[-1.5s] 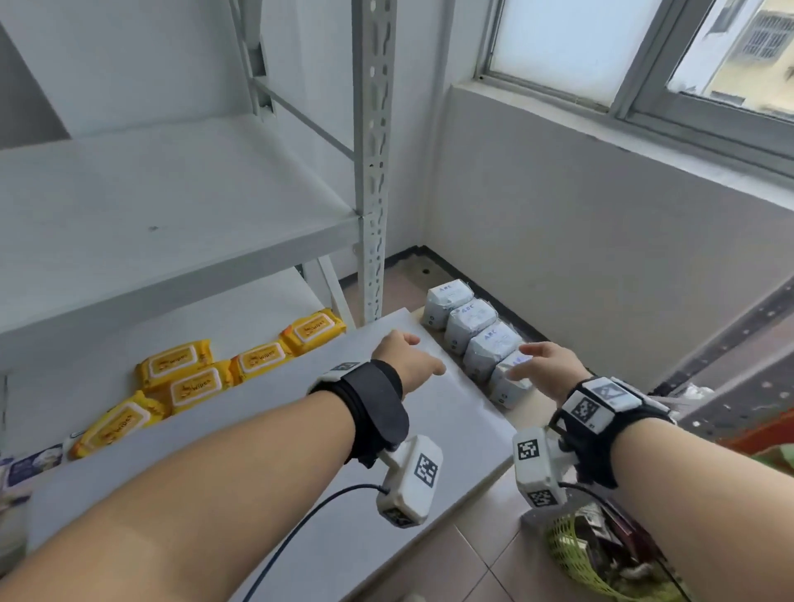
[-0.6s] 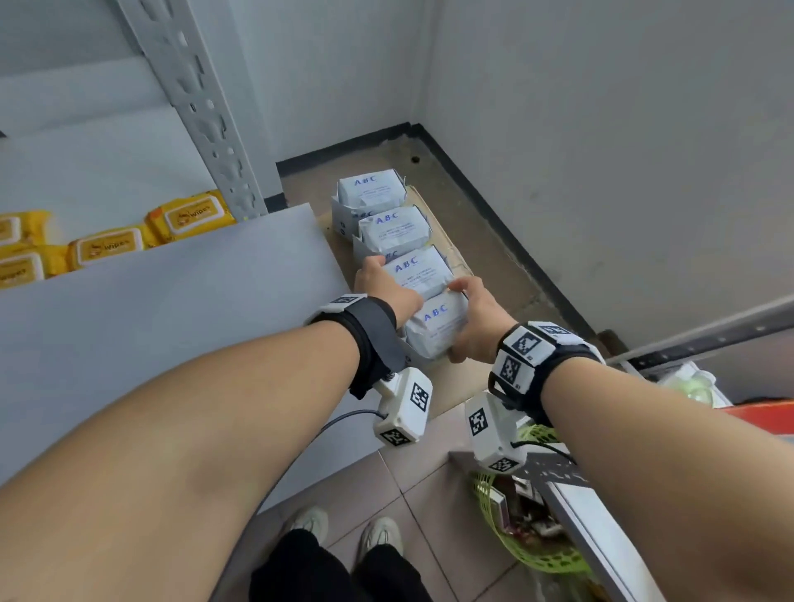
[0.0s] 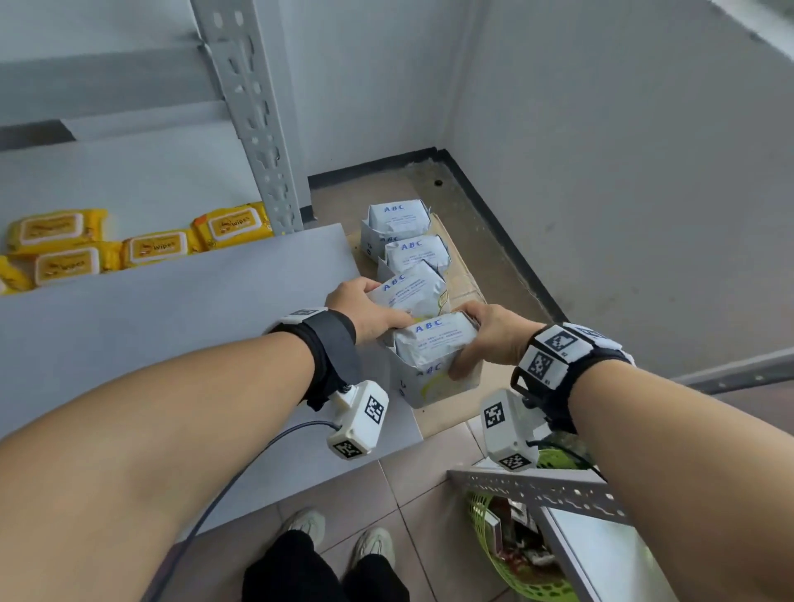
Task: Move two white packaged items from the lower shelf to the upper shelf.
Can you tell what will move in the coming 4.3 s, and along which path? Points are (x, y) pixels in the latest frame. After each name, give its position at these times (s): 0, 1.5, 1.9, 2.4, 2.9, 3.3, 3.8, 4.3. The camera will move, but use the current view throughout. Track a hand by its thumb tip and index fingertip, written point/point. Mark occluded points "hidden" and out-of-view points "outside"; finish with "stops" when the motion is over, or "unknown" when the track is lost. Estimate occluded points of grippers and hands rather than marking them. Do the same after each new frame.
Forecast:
white ABC pack with yellow ring: (435, 357) hidden hidden outside outside outside outside outside
white ABC pack with yellow ring: (411, 293) hidden hidden outside outside outside outside hidden

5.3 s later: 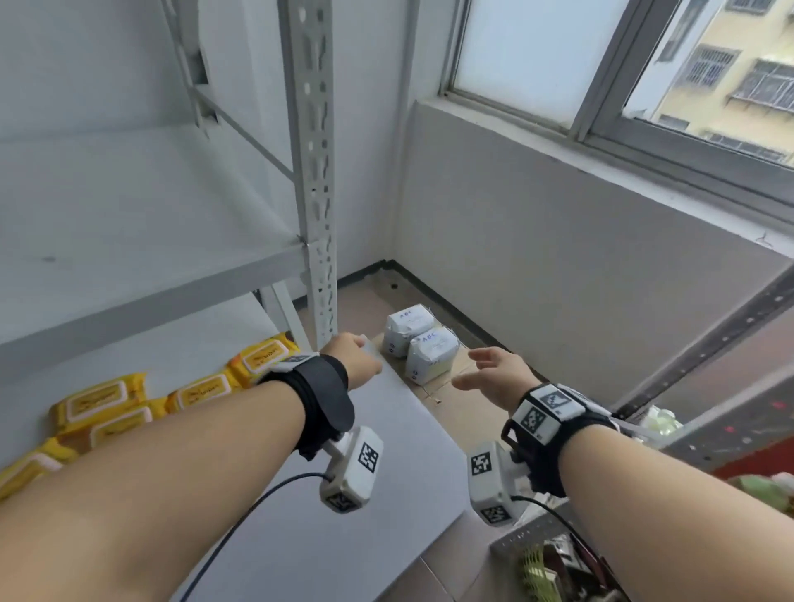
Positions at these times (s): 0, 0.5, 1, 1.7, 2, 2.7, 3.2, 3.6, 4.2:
white ABC pack with yellow ring: (432, 354) (434, 348) (431, 350) (440, 323) (388, 272) outside outside outside outside
white ABC pack with yellow ring: (408, 329) (408, 329) (415, 320) (391, 313) (317, 288) outside outside outside outside
left hand: (379, 364)/(367, 340) (393, 344)/(386, 322) (409, 337)/(398, 310) (405, 319)/(374, 309) (325, 286)/(294, 282) outside outside outside outside
right hand: (454, 387)/(466, 356) (446, 364)/(448, 328) (441, 366)/(434, 329) (448, 325)/(435, 316) (396, 261)/(379, 268) outside outside outside outside

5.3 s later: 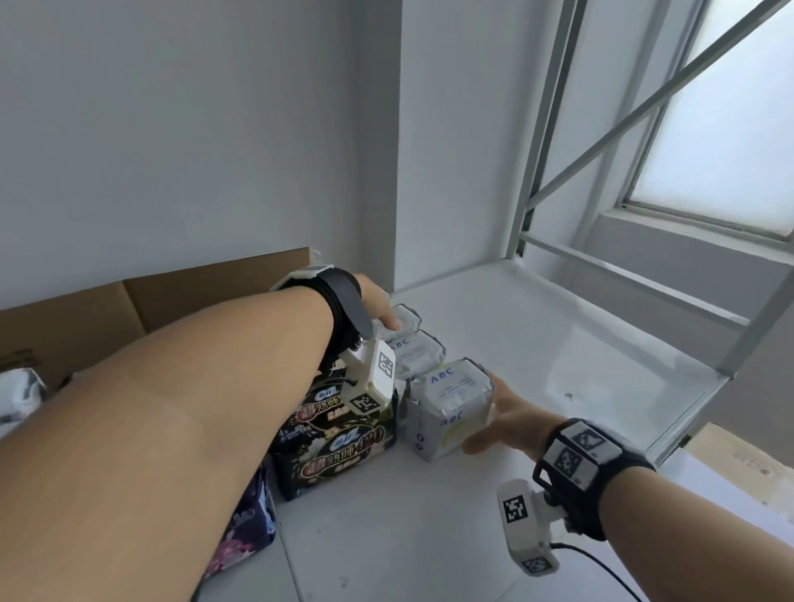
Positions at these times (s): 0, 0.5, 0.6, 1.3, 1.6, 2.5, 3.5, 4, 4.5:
left hand: (400, 324)/(372, 297) (416, 347)/(390, 326) (417, 348)/(389, 325) (370, 295)/(335, 272) (322, 328)/(298, 311) (295, 321)/(265, 298) (153, 379)/(148, 345) outside outside
right hand: (466, 458)/(469, 375) (465, 443)/(443, 391) (463, 441)/(440, 399) (434, 377)/(441, 290) (341, 471)/(304, 347) (310, 469)/(276, 358) (177, 561)/(131, 430) outside outside

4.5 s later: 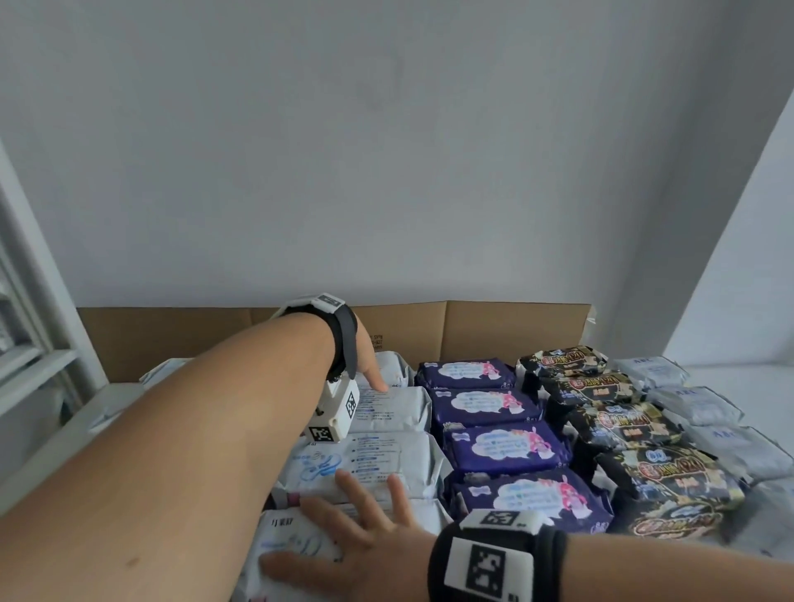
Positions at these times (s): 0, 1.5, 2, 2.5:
left hand: (379, 395)/(353, 371) (252, 412)/(229, 385) (223, 413)/(216, 377) (224, 414)/(229, 383)
right hand: outside/(261, 548) outside/(99, 589) outside/(20, 541) outside/(49, 513)

